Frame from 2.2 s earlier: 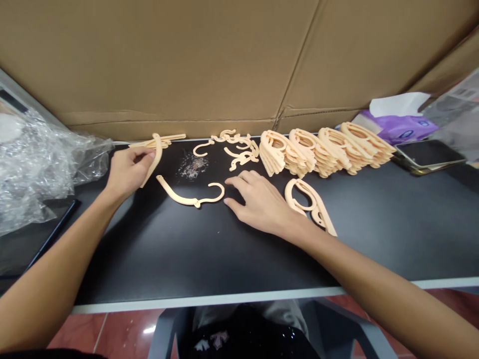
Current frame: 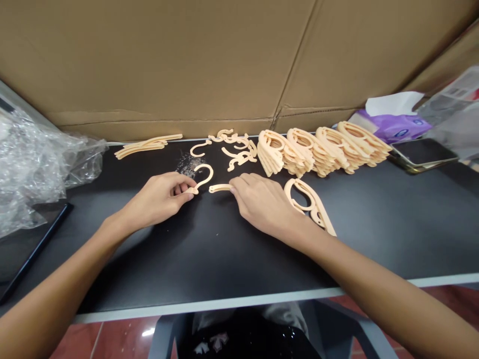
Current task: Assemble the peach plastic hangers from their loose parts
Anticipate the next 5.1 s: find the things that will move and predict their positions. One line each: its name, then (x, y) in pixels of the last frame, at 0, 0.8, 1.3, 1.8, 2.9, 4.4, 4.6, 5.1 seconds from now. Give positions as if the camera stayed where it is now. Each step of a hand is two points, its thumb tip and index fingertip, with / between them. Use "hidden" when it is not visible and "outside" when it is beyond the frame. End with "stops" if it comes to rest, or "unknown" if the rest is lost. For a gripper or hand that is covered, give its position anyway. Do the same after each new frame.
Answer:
peach hanger hook with arm: (192, 189) (202, 196) (203, 211) (203, 210) (198, 203) (197, 205) (198, 205) (203, 198)
peach hanger arm: (232, 187) (238, 197) (238, 195) (238, 193) (238, 200) (233, 208) (233, 210) (234, 203)
left hand: (196, 193)/(196, 190) (210, 201)/(208, 198) (212, 207)/(208, 209) (212, 209)/(209, 211) (206, 208)/(205, 212) (202, 214)/(200, 217) (202, 215)/(203, 211) (209, 205)/(200, 198)
right hand: (238, 189)/(236, 195) (229, 200)/(230, 200) (237, 199)/(232, 201) (232, 199)/(228, 202) (233, 205)/(231, 209) (233, 204)/(236, 216) (229, 204)/(234, 216) (225, 200)/(232, 206)

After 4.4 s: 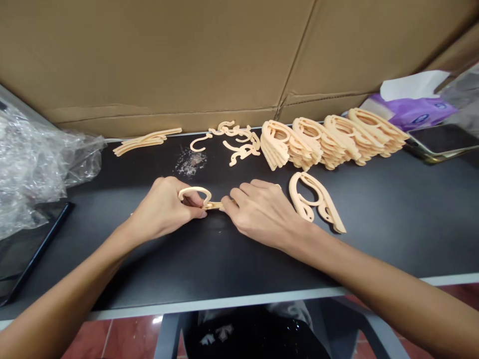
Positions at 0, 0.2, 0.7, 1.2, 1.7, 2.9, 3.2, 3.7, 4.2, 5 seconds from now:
peach hanger hook with arm: (198, 201) (199, 202) (205, 195) (212, 188) (210, 184) (206, 183) (206, 183) (206, 183) (196, 184) (183, 195)
peach hanger arm: (236, 204) (235, 206) (236, 200) (239, 198) (239, 193) (240, 184) (240, 184) (240, 184) (230, 198) (221, 195)
notched peach hanger end piece: (239, 154) (239, 154) (239, 154) (239, 154) (239, 154) (239, 154) (239, 154) (239, 154) (239, 154) (227, 161)
left hand: (203, 211)/(201, 214) (203, 213)/(204, 208) (210, 202)/(201, 195) (211, 198)/(206, 199) (205, 194)/(205, 193) (215, 268)/(216, 223) (215, 268)/(217, 223) (213, 229)/(218, 217) (237, 200)/(236, 196) (230, 197)/(230, 198)
right hand: (236, 200)/(238, 212) (231, 201)/(237, 212) (227, 197)/(235, 203) (225, 193)/(234, 198) (225, 185)/(232, 189) (230, 256)/(230, 210) (229, 255)/(230, 211) (229, 256)/(231, 211) (245, 232)/(238, 222) (228, 157)/(224, 160)

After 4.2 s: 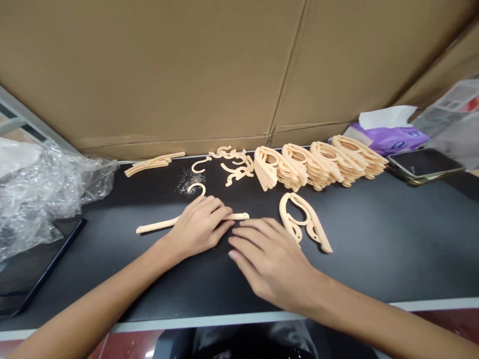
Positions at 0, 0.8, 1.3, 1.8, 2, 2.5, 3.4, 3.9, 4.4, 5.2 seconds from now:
peach hanger hook with arm: (196, 202) (185, 212) (184, 211) (184, 211) (184, 211) (180, 211) (176, 206) stops
peach hanger arm: (226, 216) (218, 213) (218, 213) (218, 214) (218, 214) (215, 212) (220, 209) stops
notched peach hanger end piece: (237, 175) (225, 182) (221, 190) (215, 189) (222, 192) (242, 203) (242, 207) (240, 208) (239, 210) (240, 212)
left hand: (232, 219)/(232, 215) (225, 215)/(227, 216) (225, 216)/(227, 215) (225, 216)/(228, 216) (225, 216)/(227, 216) (222, 213)/(224, 214) (220, 209)/(221, 211) (221, 210)/(222, 214) stops
right hand: (236, 249)/(231, 240) (226, 179)/(222, 181) (224, 188)/(220, 191) (218, 186)/(214, 189) (217, 182)/(209, 186) (246, 197)/(230, 199) (244, 206)/(233, 205) (241, 209)/(236, 210) (239, 210)/(248, 215) (240, 212)/(249, 219)

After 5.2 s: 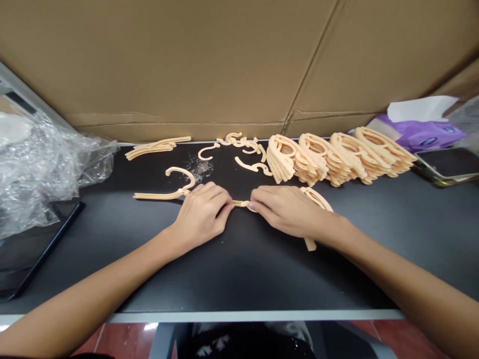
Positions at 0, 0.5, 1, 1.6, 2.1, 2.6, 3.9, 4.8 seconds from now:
peach hanger hook with arm: (181, 191) (181, 191) (181, 192) (181, 191) (184, 187) (181, 188) (171, 198) (185, 190)
peach hanger arm: (227, 202) (226, 202) (227, 203) (226, 204) (228, 199) (224, 198) (217, 204) (212, 203)
notched peach hanger end piece: (250, 204) (250, 204) (248, 204) (245, 205) (248, 201) (249, 201) (225, 171) (265, 198)
notched peach hanger end piece: (251, 167) (251, 167) (251, 167) (251, 167) (251, 167) (251, 167) (207, 180) (199, 166)
left hand: (232, 202)/(230, 207) (232, 203)/(230, 208) (232, 203)/(231, 208) (230, 203)/(230, 209) (233, 199)/(235, 201) (229, 196)/(232, 200) (216, 181)/(217, 175) (190, 170)/(204, 161)
right hand: (251, 204)/(260, 212) (251, 202)/(260, 211) (249, 204)/(260, 213) (259, 205)/(255, 210) (251, 203)/(254, 206) (252, 196)/(250, 199) (224, 184)/(226, 182) (218, 210)/(216, 208)

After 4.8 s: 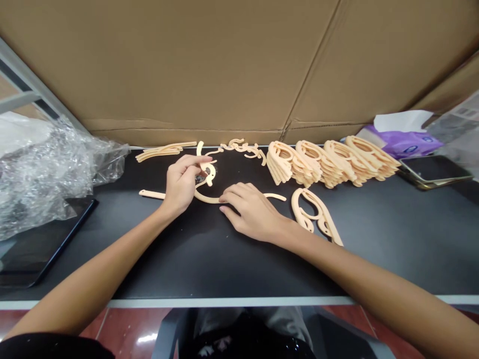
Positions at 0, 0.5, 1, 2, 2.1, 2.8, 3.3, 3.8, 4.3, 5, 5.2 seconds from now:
peach hanger hook with arm: (193, 188) (194, 188) (193, 185) (225, 158) (229, 159) (252, 178) (276, 170) (284, 163) (279, 167) (274, 171) (274, 172)
peach hanger arm: (218, 200) (218, 199) (220, 199) (247, 177) (249, 178) (297, 205) (329, 197) (342, 165) (339, 154) (335, 153) (335, 153)
notched peach hanger end piece: (266, 196) (268, 196) (274, 198) (307, 195) (311, 200) (379, 234) (425, 216) (435, 155) (426, 128) (420, 128) (419, 127)
notched peach hanger end piece: (205, 168) (204, 157) (195, 145) (193, 151) (193, 151) (216, 170) (211, 173) (214, 178) (219, 187) (221, 193) (221, 195)
left hand: (199, 170)/(211, 162) (207, 157)/(209, 156) (197, 150)/(198, 158) unknown
right hand: (223, 207)/(221, 206) (224, 201)/(224, 201) (232, 201)/(231, 205) (248, 178)/(242, 176) (248, 178)/(241, 175) (222, 189)/(225, 190) (233, 183)/(236, 180) (248, 176)/(247, 175) (247, 180)/(247, 181) (246, 182)/(246, 181) (246, 185)/(246, 183)

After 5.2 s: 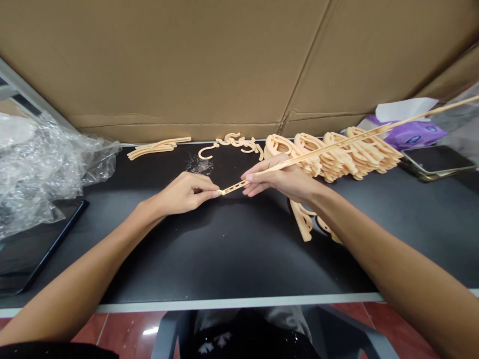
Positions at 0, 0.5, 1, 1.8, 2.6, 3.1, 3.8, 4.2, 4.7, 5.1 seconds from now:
peach hanger hook with arm: (271, 168) (273, 167) (274, 166) (280, 159) (280, 160) (270, 169) (224, 142) (233, 165) (228, 175) (228, 178)
peach hanger arm: (335, 146) (335, 143) (333, 145) (342, 149) (328, 170) (323, 180) (255, 161) (249, 192) (246, 195) (245, 196)
notched peach hanger end piece: (430, 113) (431, 109) (422, 114) (431, 132) (394, 174) (400, 183) (291, 140) (271, 212) hidden hidden
notched peach hanger end piece: (216, 192) (219, 193) (221, 193) (218, 183) (190, 165) (169, 157) (141, 147) (153, 138) (179, 142) (187, 171)
left hand: (221, 195)/(222, 199) (220, 193)/(222, 200) (219, 193)/(222, 197) (216, 184)/(218, 187) (233, 199)/(231, 196) (221, 168)/(232, 170) (182, 143)/(193, 149) (195, 149)/(199, 149) (197, 165)/(190, 142) (208, 169)/(204, 177)
right hand: (241, 181)/(242, 180) (240, 181)/(242, 179) (242, 180)/(242, 179) (249, 171)/(246, 171) (246, 164)/(241, 163) (232, 169)/(230, 174) (283, 124)/(273, 133) (232, 189)/(235, 194) (236, 198)/(245, 203) (236, 197)/(247, 203)

